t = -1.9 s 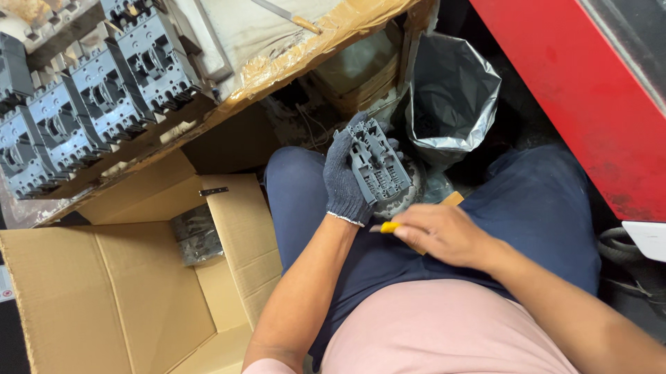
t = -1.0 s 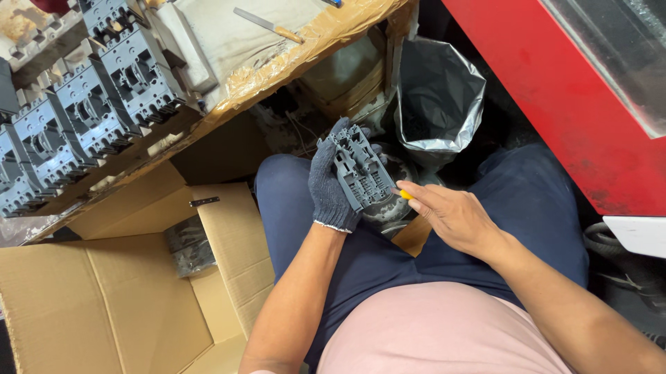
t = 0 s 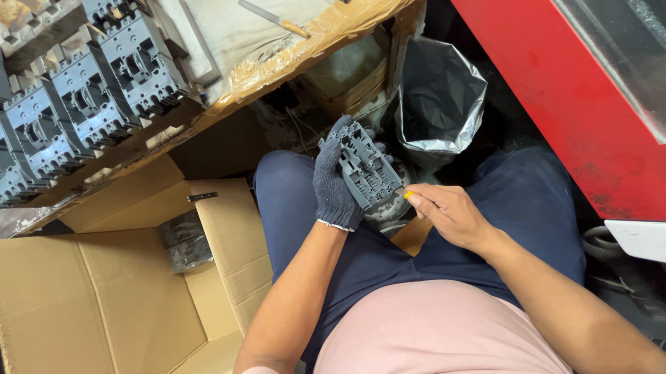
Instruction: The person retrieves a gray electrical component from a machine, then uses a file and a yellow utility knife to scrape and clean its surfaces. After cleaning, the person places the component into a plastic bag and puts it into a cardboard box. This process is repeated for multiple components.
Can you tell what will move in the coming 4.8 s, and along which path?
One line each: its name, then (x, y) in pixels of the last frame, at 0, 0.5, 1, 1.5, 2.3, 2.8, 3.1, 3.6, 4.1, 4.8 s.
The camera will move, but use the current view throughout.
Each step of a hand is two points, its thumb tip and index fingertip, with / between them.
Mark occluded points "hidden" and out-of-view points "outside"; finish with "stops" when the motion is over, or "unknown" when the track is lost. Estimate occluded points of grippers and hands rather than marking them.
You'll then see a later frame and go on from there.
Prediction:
gray electrical component: (364, 166) (368, 168) (368, 169) (368, 163) (374, 168) (381, 170) (402, 175) (445, 145) (263, 103) (94, 19)
yellow utility knife: (411, 195) (410, 197) (406, 200) (423, 190) (415, 198) (449, 195) (428, 202) (491, 181) (461, 177) (413, 185)
left hand: (335, 143)/(348, 118) (339, 144)/(355, 119) (344, 142)/(356, 122) (343, 138)/(352, 120) (352, 148)/(363, 116) (348, 159)/(373, 109) (376, 139)/(396, 137) (386, 154)/(380, 140) (246, 84)/(200, 33) outside
right hand: (412, 198)/(403, 189) (410, 200)/(405, 190) (404, 205)/(400, 206) (406, 186)/(403, 188) (394, 212)/(396, 176) (429, 198)/(432, 169) (418, 205)/(417, 186) (450, 173)/(473, 167) (439, 184)/(445, 162) (413, 194)/(407, 187)

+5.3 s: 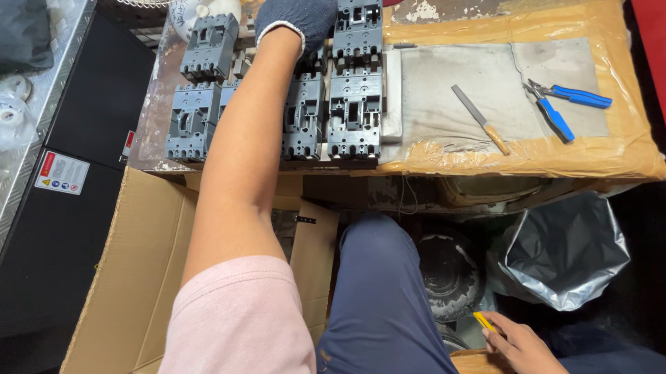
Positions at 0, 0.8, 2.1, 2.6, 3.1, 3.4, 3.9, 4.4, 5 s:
gray electrical component: (209, 47) (214, 41) hidden hidden hidden (377, 72) (521, 281) (534, 357) (534, 353)
yellow utility knife: (486, 324) (558, 339) (512, 125) stops
clear plastic bag: hidden hidden hidden hidden (512, 192) (528, 261) (551, 355) (563, 345) (563, 320)
left hand: outside/(315, 6) (229, 59)/(178, 35) unknown
right hand: (485, 334)/(477, 314) (543, 338)/(546, 323) (507, 207)/(501, 198) (450, 157)/(451, 145) (527, 207)/(532, 204) (580, 283)/(580, 279) (601, 345)/(600, 339) (565, 335)/(571, 294) (574, 328)/(594, 292)

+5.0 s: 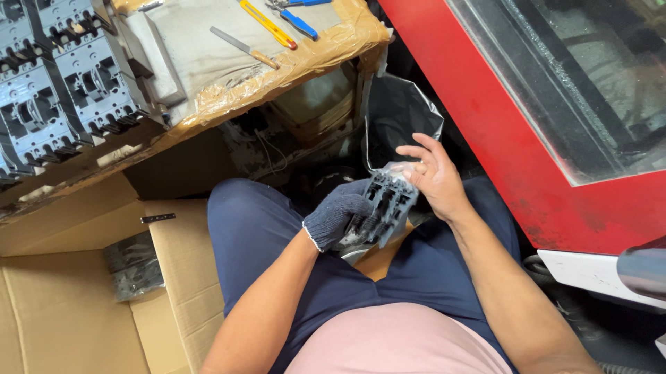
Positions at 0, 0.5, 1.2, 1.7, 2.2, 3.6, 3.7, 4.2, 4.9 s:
gray electrical component: (383, 207) (386, 201) (368, 184) (359, 182) (345, 169) (370, 172) (376, 181) (381, 197) (365, 181)
clear plastic bag: (401, 172) (398, 169) (397, 186) (392, 195) (381, 188) (409, 158) (418, 156) (432, 149) (426, 148)
left hand: (368, 209)/(390, 192) (378, 218)/(389, 186) (356, 190)/(372, 171) (348, 177)/(360, 168) (330, 164)/(343, 163) (358, 169)/(362, 160) (363, 179)/(368, 171) (366, 195)/(370, 187) (347, 180)/(352, 176)
right hand: (407, 173)/(412, 140) (411, 169)/(410, 171) (407, 177)/(402, 176) (427, 157)/(415, 160) (384, 196)/(375, 195) (416, 157)/(403, 166) (427, 152)/(414, 162) (439, 148)/(426, 156) (437, 147)/(420, 148)

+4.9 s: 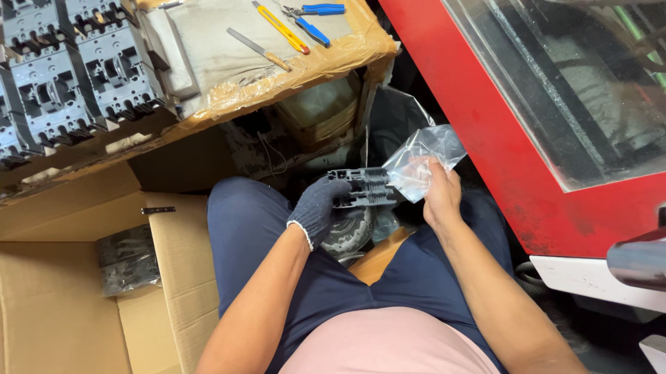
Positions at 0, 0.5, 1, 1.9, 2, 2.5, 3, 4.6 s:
gray electrical component: (363, 188) (364, 177) (360, 174) (367, 177) (368, 179) (354, 181) (366, 185) (371, 213)
clear plastic bag: (423, 160) (421, 161) (419, 162) (400, 169) (402, 171) (375, 172) (379, 176) (369, 210)
left hand: (346, 185)/(350, 182) (344, 177)/(350, 175) (333, 170)/(345, 170) (350, 181)/(354, 157) (353, 189)/(358, 156) (349, 188)/(349, 151) (369, 196)/(362, 159) (348, 170)/(359, 160)
right hand: (433, 159)/(417, 159) (422, 164)/(404, 163) (424, 165)/(408, 163) (406, 172)/(382, 175) (407, 172)/(380, 178) (396, 184)/(394, 193) (389, 185)/(396, 189) (386, 185)/(347, 209)

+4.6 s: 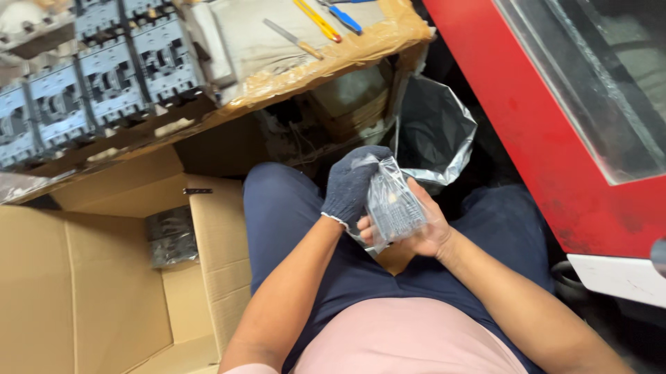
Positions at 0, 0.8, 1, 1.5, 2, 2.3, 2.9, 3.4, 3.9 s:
gray electrical component: (394, 206) (357, 192) (136, 215) (169, 273) (169, 263) (169, 263) (137, 280) stops
clear plastic bag: (392, 203) (358, 191) (139, 215) (169, 273) (169, 263) (169, 263) (137, 280) stops
left hand: (374, 162)/(385, 154) (365, 203)/(358, 185) (144, 210)/(138, 200) (174, 275)/(173, 277) (172, 270)/(175, 275) (173, 273)/(169, 280) (222, 182)/(198, 151) (392, 242)/(391, 234) (383, 227)/(381, 216)
right hand: (411, 178)/(370, 200) (382, 220)/(383, 194) (389, 205)/(386, 190) (471, 199)/(469, 197) (474, 205)/(472, 204) (470, 200)/(467, 201) (466, 217)/(460, 214) (494, 204)/(498, 190) (452, 179)/(464, 160)

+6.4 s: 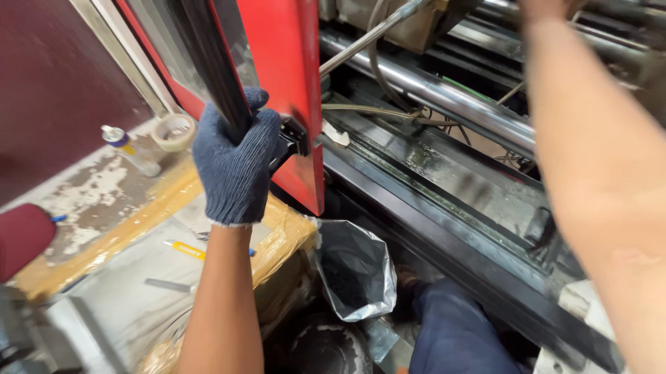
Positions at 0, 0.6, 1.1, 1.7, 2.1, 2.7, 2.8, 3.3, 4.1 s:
gray electrical component: hidden (402, 296) (406, 327) outside (297, 342) (291, 347) (283, 346) (304, 361) (310, 358)
blue-handled cutting pliers: (216, 260) (216, 260) (216, 260) (216, 260) (216, 260) (288, 244) (326, 290) outside outside
red sliding machine door with windows: (245, 68) (250, 87) (415, 157) (429, 226) stops
left hand: (267, 117)/(258, 102) (315, 161)/(307, 139) outside outside/(389, 363) (308, 341)/(281, 310) (282, 343)/(276, 307) (266, 342)/(274, 309) (272, 358)/(295, 312) (282, 351)/(298, 310)

